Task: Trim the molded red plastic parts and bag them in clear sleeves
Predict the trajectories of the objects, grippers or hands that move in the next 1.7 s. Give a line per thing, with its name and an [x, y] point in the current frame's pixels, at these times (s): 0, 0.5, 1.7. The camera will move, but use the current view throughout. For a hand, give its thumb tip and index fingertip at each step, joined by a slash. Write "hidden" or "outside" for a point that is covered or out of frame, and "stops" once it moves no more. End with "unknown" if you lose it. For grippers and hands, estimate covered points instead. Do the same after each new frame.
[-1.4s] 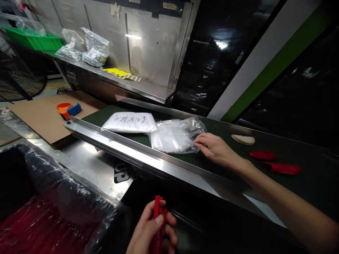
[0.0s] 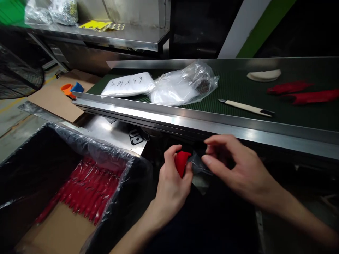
red molded plastic part: [182, 164] [213, 171] [187, 159]
clear plastic sleeve: [200, 171] [194, 173] [180, 164]
left hand: [191, 165]/[181, 148] [184, 155]/[181, 157] [177, 162]/[174, 162]
right hand: [202, 161]/[201, 150] [245, 193]/[240, 184] [200, 175]/[199, 169]

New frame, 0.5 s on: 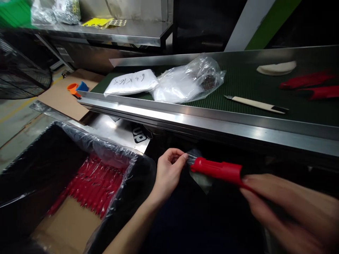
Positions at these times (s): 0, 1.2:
red molded plastic part: [218, 171] [191, 157]
clear plastic sleeve: [198, 171] [183, 162]
left hand: [188, 153]/[185, 155] [180, 160]/[177, 160]
right hand: [253, 195]/[248, 185] [205, 174]/[203, 167]

